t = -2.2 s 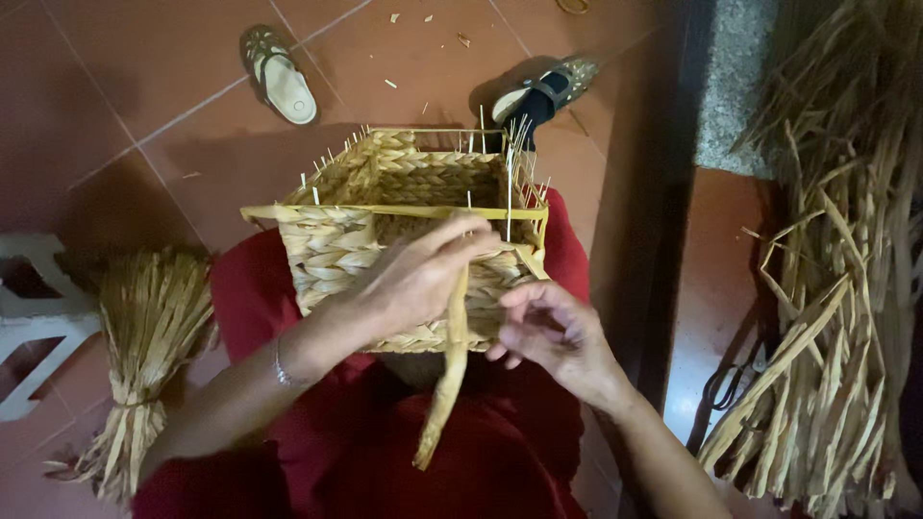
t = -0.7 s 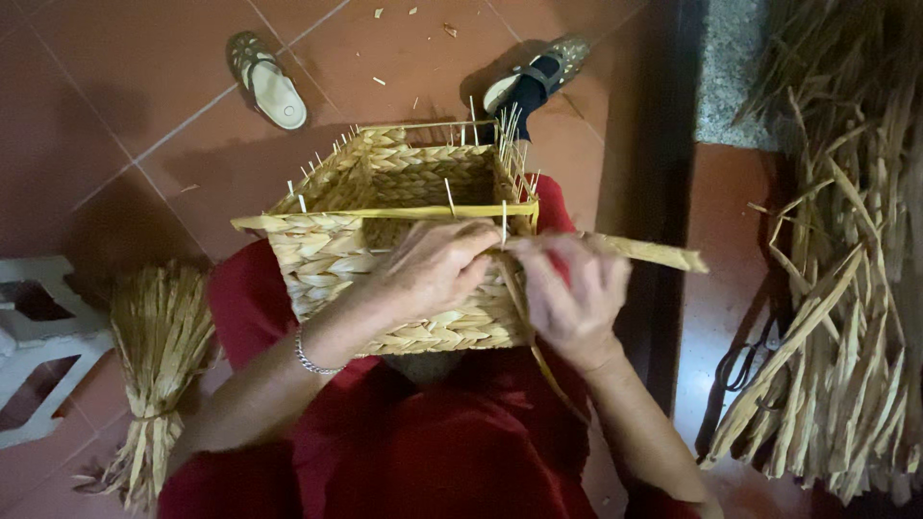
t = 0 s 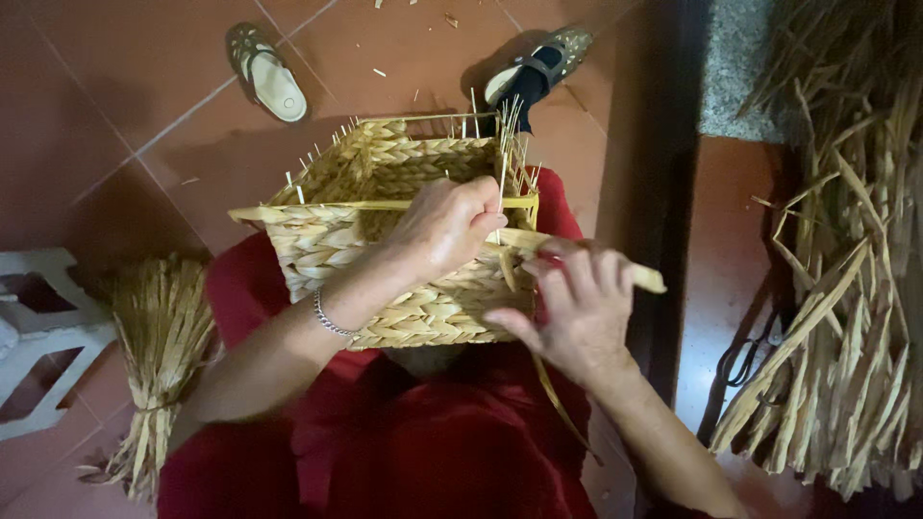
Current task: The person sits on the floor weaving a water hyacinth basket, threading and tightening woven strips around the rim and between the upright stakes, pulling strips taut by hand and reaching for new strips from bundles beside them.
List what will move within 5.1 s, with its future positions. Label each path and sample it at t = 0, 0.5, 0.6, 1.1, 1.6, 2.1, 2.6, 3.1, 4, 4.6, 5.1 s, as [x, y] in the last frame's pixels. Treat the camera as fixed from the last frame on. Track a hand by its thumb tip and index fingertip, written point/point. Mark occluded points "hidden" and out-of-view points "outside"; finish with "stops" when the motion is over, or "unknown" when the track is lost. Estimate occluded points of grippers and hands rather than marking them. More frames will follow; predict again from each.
rectangular woven basket: [404, 238] [385, 273] [382, 271] [367, 275] [361, 273] [378, 265] [395, 275] [447, 303] [433, 308] [433, 308] [486, 288]
tapered water hyacinth strip: [522, 242] [516, 249] [515, 247] [505, 250] [508, 244] [514, 242] [517, 251] [555, 270] [507, 276] [533, 277] [541, 257]
left hand: [503, 216]/[486, 214] [485, 235]/[476, 231] [462, 230]/[465, 217] [441, 286]/[437, 245] [437, 279]/[439, 244] [432, 255]/[449, 233] [434, 273]/[464, 246] [462, 279]/[476, 259] [560, 374]/[572, 352] [543, 387]/[547, 361] [480, 274]/[475, 266]
right hand: [500, 308]/[547, 272] [530, 237]/[553, 251] [529, 233]/[548, 247] [530, 242]/[538, 243] [532, 233]/[536, 235] [539, 234]/[547, 234] [549, 238]/[569, 228] [590, 274]/[603, 262] [582, 341]/[582, 323] [588, 295]/[602, 285] [623, 286]/[641, 289]

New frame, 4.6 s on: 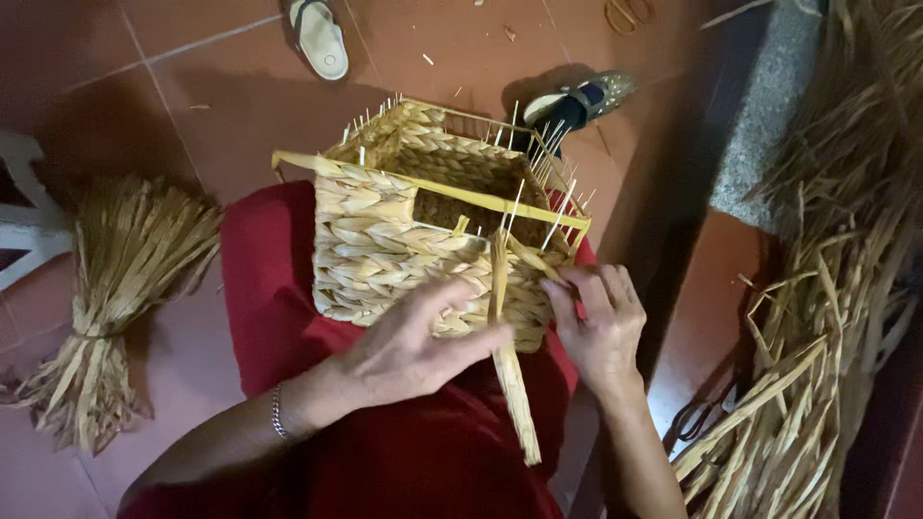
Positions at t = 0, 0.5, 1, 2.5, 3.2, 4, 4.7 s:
rectangular woven basket: [436, 231] [459, 240] [452, 220] [399, 123] [291, 60] [328, 69] [290, 106]
tapered water hyacinth strip: [500, 252] [512, 235] [547, 246] [707, 308] [472, 148] [443, 87] [400, 210]
left hand: [486, 354]/[498, 325] [450, 237]/[449, 227] [460, 223]/[447, 210] [255, 56]/outside [156, 44]/outside [245, 74]/[253, 65] [231, 182]/[189, 102]
right hand: [547, 282]/[563, 273] [580, 282]/[595, 288] [666, 337]/[672, 343] [690, 356]/[699, 336] [441, 136]/[448, 113] [376, 211]/[350, 170] [464, 268]/[466, 235]

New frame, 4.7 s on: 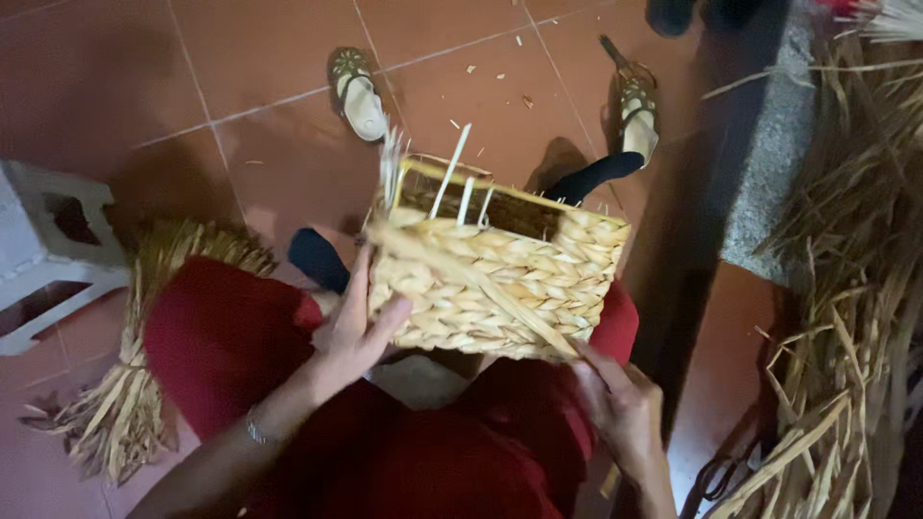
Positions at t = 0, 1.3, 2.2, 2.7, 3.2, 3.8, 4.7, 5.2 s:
rectangular woven basket: [493, 262] [434, 268] [448, 288] [452, 286] [466, 296] [467, 301] [471, 294] [468, 286]
tapered water hyacinth strip: [519, 313] [524, 273] [507, 265] [502, 279] [444, 268] [429, 280] [406, 299] [401, 274]
left hand: [406, 301]/[373, 234] [376, 271]/[375, 238] [406, 266]/[406, 265] [408, 281]/[407, 287] [346, 384]/[341, 377] [325, 440]/[321, 435] [425, 341]/[426, 292] [404, 283]/[399, 245]
right hand: [578, 368]/[582, 340] [587, 295]/[573, 289] [523, 278]/[532, 270] [472, 282]/[455, 257] [451, 258]/[493, 259] [446, 267]/[481, 266] [412, 431]/[413, 411] [435, 271]/[434, 258]

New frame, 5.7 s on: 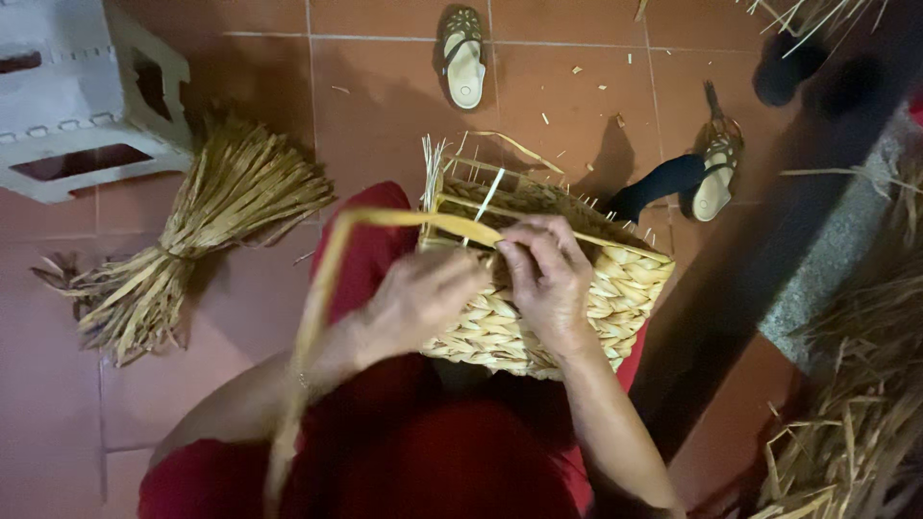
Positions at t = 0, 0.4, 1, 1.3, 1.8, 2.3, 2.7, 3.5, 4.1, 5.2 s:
rectangular woven basket: [534, 271] [532, 272] [530, 272] [530, 266] [526, 265] [526, 268] [508, 262] [499, 243] [498, 243] [443, 182]
tapered water hyacinth strip: [469, 229] [459, 254] [448, 239] [454, 220] [444, 214] [438, 243] [435, 235] [369, 192] [405, 195] [371, 138]
left hand: [476, 281]/[483, 275] [419, 240]/[412, 197] [419, 300]/[449, 274] [443, 223]/[453, 161] [466, 281]/[466, 276] [419, 217]/[409, 213] [404, 206]/[391, 202] [253, 230]/[256, 218] [417, 254]/[434, 218] [353, 128]/[335, 129]
right hand: [503, 241]/[509, 234] [497, 249]/[497, 228] [507, 248]/[484, 225] [495, 238]/[495, 226] [487, 229]/[484, 217] [477, 225]/[479, 223] [642, 241]/[626, 244] [425, 249]/[422, 216] [434, 254]/[444, 238] [443, 165]/[452, 148]

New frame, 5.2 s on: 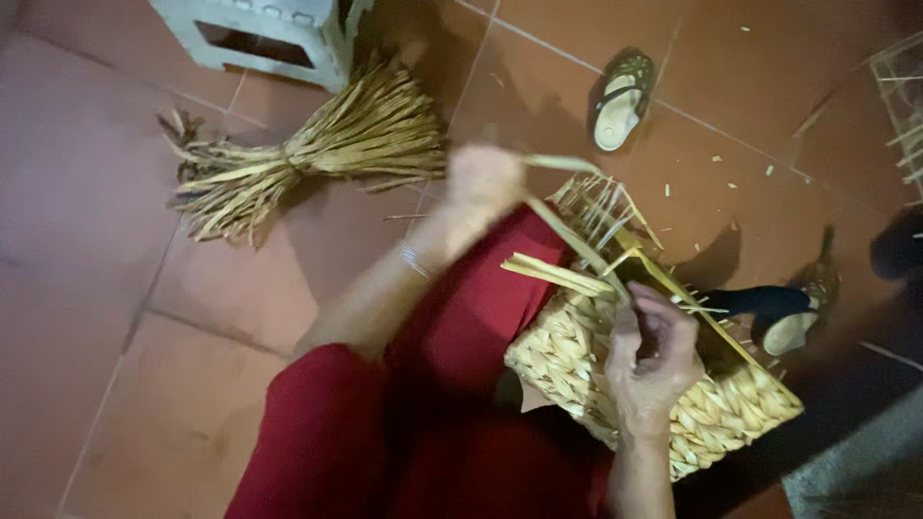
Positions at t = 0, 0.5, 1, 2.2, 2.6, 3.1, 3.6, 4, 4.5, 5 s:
rectangular woven basket: [642, 343] [611, 312] [580, 336] [617, 306] [617, 306] [617, 306] [644, 248] [658, 236] [655, 255] [657, 249]
tapered water hyacinth strip: [594, 271] [548, 264] [548, 264] [548, 264] [548, 264] [548, 264] [566, 159] [566, 156] [570, 173] [554, 187]
long water hyacinth strip: hidden hidden hidden outside outside outside [440, 13] [476, 60] [469, 45] [479, 17]
left hand: [526, 195]/[507, 186] [406, 125]/[395, 117] [459, 207]/[476, 186] [646, 359]/[676, 343] [582, 344]/[649, 315] [487, 286]/[516, 230] [559, 88]/[546, 96] [596, 112]/[592, 100] [592, 156]/[604, 152] [569, 179]/[586, 162]
right hand: [629, 307]/[646, 296] [666, 347]/[672, 340] [633, 466]/[634, 459] outside outside [512, 290]/[536, 278] [613, 160]/[633, 143] [612, 153]/[646, 127] [615, 173]/[650, 148] [619, 161]/[644, 150]

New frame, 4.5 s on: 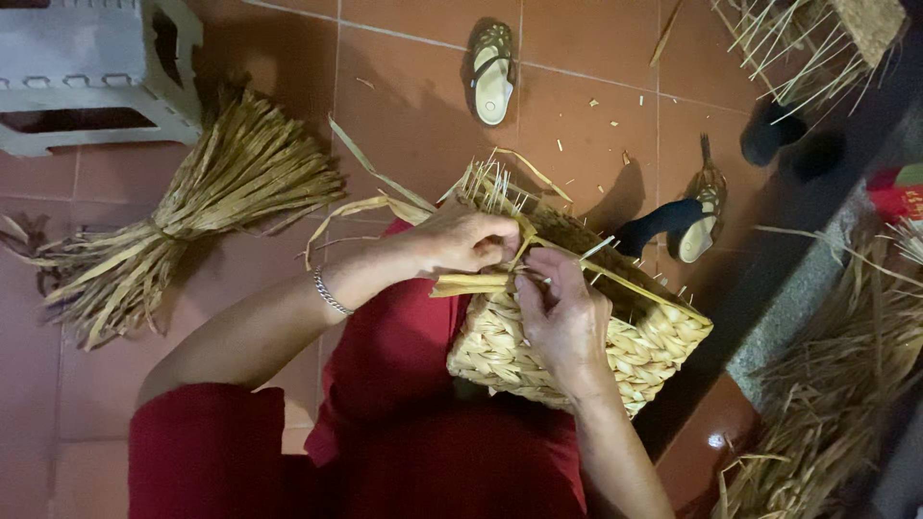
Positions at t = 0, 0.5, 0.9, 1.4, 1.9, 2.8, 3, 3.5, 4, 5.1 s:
rectangular woven basket: [571, 306] [572, 302] [572, 305] [593, 304] [591, 299] [509, 255] stops
tapered water hyacinth strip: [490, 281] [481, 291] [488, 257] [559, 254] [689, 310] [622, 324] [610, 323] [610, 313] stops
long water hyacinth strip: [378, 205] [379, 183] [361, 258] [429, 269] [492, 355] [479, 311] [475, 314] [518, 316] [548, 332] [555, 352]
left hand: [502, 255]/[510, 249] [491, 283]/[499, 267] [485, 257]/[488, 236] [402, 206]/[401, 178] [470, 232]/[445, 236] [463, 195]/[412, 179] [454, 211]/[421, 163] [594, 287]/[601, 286] [639, 310]/[642, 292] [611, 309]/[606, 314]
right hand: [523, 280]/[542, 255] [523, 266]/[538, 256] [519, 271]/[530, 261] [581, 257]/[601, 271] [712, 312]/[734, 318] [640, 322]/[648, 307] [620, 328]/[631, 315] [623, 317]/[632, 306] [622, 319]/[631, 307] [632, 323]/[638, 314]

